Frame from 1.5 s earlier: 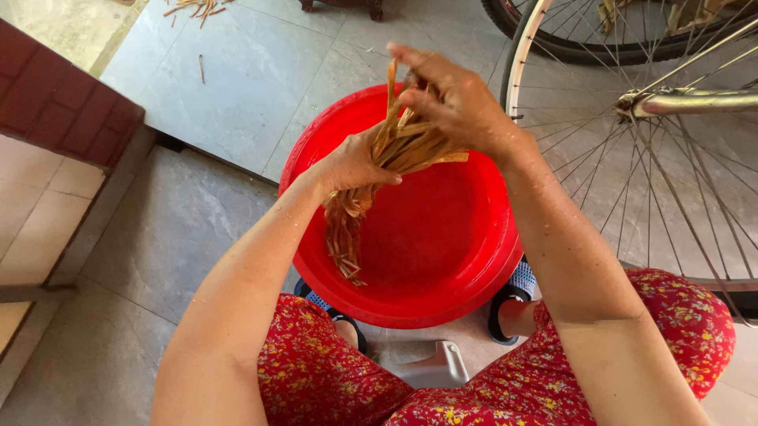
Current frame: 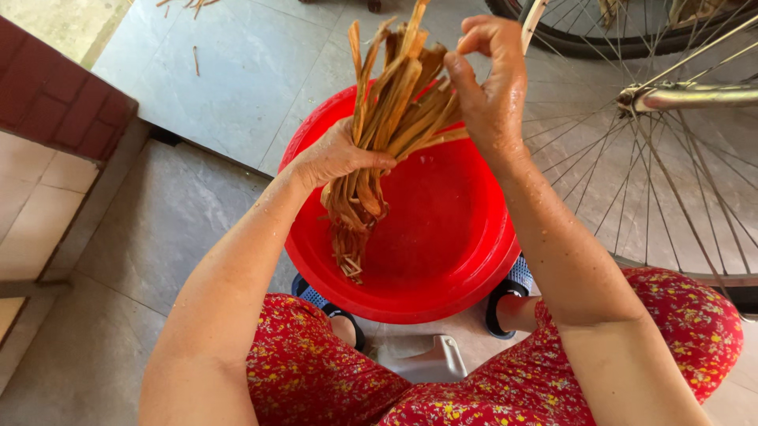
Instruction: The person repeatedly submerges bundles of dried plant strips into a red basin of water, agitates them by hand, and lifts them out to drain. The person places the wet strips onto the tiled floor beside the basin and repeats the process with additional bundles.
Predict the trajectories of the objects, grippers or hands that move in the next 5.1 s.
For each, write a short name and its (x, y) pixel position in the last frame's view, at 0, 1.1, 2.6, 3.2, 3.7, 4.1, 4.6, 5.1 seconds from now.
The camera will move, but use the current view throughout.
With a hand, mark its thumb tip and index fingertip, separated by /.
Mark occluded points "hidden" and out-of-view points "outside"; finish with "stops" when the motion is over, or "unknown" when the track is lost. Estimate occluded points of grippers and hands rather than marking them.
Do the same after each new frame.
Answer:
bundle of dried plant strips: (373, 142) (373, 139) (373, 139) (374, 134) (371, 130) (386, 134) (390, 134) (369, 137)
left hand: (393, 165)/(398, 139) (391, 154)/(394, 120) (390, 147)/(395, 139) (399, 159)/(401, 128) (396, 143)/(391, 115) (392, 137)/(402, 118) (419, 155)/(419, 132) (373, 144)/(359, 79)
right hand: (447, 55)/(462, 53) (400, 117)/(436, 22) (408, 95)/(425, 73) (405, 104)/(418, 71) (424, 81)/(478, 40) (408, 103)/(425, 61) (418, 106)/(426, 74) (395, 121)/(396, 89)

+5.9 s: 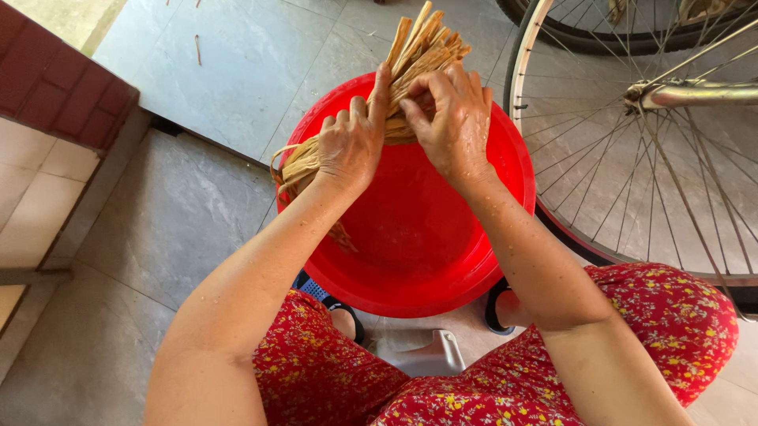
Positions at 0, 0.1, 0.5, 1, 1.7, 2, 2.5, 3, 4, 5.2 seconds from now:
bundle of dried plant strips: (373, 124) (374, 124) (376, 130) (384, 142) (381, 132) (368, 130) (368, 131) (374, 129) (400, 146) (277, 122)
left hand: (368, 117)/(378, 65) (374, 120)/(380, 65) (389, 154)/(394, 124) (389, 152)/(404, 138) (401, 156)/(399, 138) (375, 143)/(388, 132) (370, 142)/(394, 138) (394, 142)/(399, 131) (415, 169)/(414, 155) (294, 111)/(292, 104)
right hand: (405, 104)/(414, 96) (420, 95)/(430, 96) (514, 37)/(509, 27) (410, 114)/(410, 82) (413, 89)/(445, 65) (430, 85)/(427, 68) (430, 82)/(442, 77) (425, 89)/(435, 56) (454, 68)/(467, 64) unknown

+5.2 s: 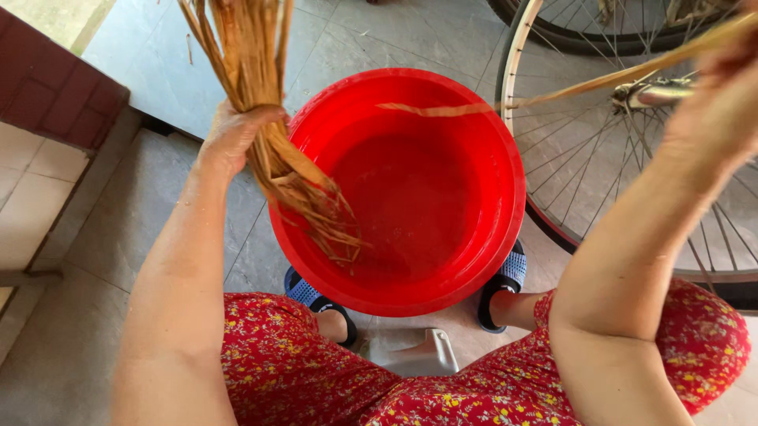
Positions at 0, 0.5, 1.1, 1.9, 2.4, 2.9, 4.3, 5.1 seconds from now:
bundle of dried plant strips: (265, 124) (371, 127) (404, 141) (470, 108) (404, 203) (401, 210) (398, 208) (410, 193)
left hand: (282, 113)/(281, 106) (386, 153)/(401, 128) (422, 182)/(427, 156) (328, 172)/(333, 106) (413, 231)/(408, 197) (418, 251)/(412, 237) (386, 217)/(389, 193) (425, 200)/(416, 161)

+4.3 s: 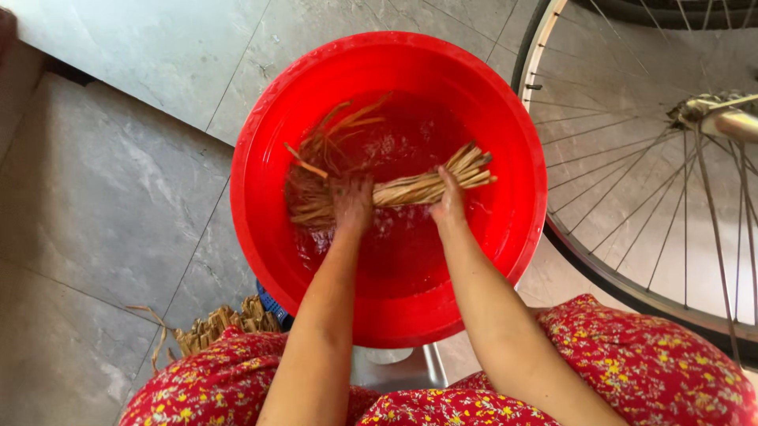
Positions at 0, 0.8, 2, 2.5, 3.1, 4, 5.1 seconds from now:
bundle of dried plant strips: (377, 189) (396, 184) (327, 30) (176, 71) outside (214, 172) (210, 187)
left hand: (363, 199)/(368, 172) (413, 203)/(405, 150) unknown
right hand: (442, 167)/(441, 165) (429, 147)/(435, 131) (381, 186)/(382, 169) (403, 186)/(404, 169) (394, 242)/(398, 214) (396, 248)/(399, 215) (399, 237)/(398, 216)

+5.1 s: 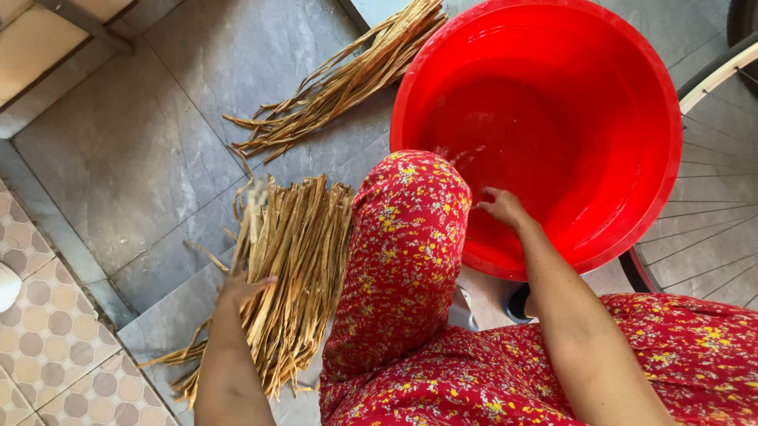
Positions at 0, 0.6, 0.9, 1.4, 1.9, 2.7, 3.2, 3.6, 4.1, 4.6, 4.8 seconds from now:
bundle of dried plant strips: hidden hidden (254, 259) (250, 262) (225, 267) (166, 88) (559, 106) (451, 194) (461, 210) (527, 168) (506, 192)
left hand: (277, 281)/(242, 268) (264, 245)/(219, 236) (269, 250)/(236, 248) (268, 270)/(254, 259) (239, 281)/(231, 270) (187, 100)/(198, 67) (564, 120)/(555, 79) (484, 215)/(480, 172) (476, 226)/(466, 206) (550, 193)/(540, 164) (525, 204)/(519, 197)
right hand: (475, 204)/(481, 188) (478, 197)/(478, 192) (485, 190)/(485, 184) (478, 195)/(481, 189) (477, 194)/(480, 182) (462, 153)/(468, 120) (619, 116)/(590, 91) (501, 176)/(491, 178) (490, 186)/(492, 187) (534, 146)/(539, 140) (514, 160)/(515, 162)

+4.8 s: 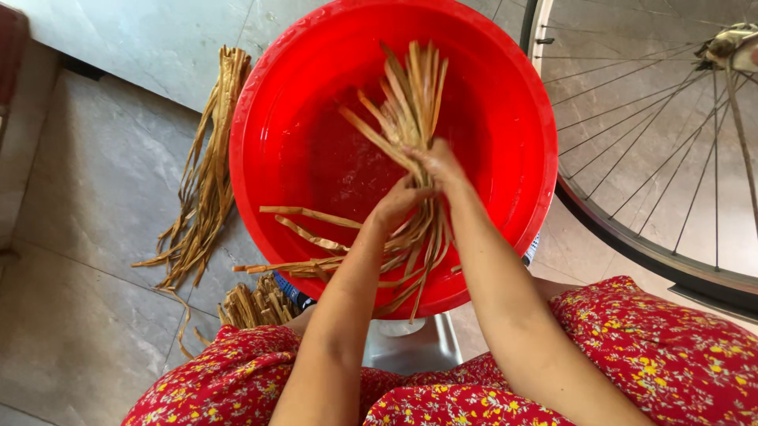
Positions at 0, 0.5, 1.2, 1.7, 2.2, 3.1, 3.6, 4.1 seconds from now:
bundle of dried plant strips: (417, 183) (413, 190) (382, 189) (387, 181) (416, 184) (391, 189) (401, 175) (405, 175)
left hand: (439, 190)/(435, 177) (392, 155)/(394, 159) (342, 149)/(370, 121) (347, 140)/(376, 115) (360, 131)/(364, 138) (354, 141)/(369, 126) (353, 155)/(371, 156) (352, 166)/(379, 165)
right hand: (403, 148)/(411, 141) (406, 169)/(406, 167) (333, 164)/(363, 124) (350, 151)/(372, 117) (446, 108)/(439, 114) (358, 151)/(372, 124) (403, 161)/(404, 157) (436, 132)/(414, 139)

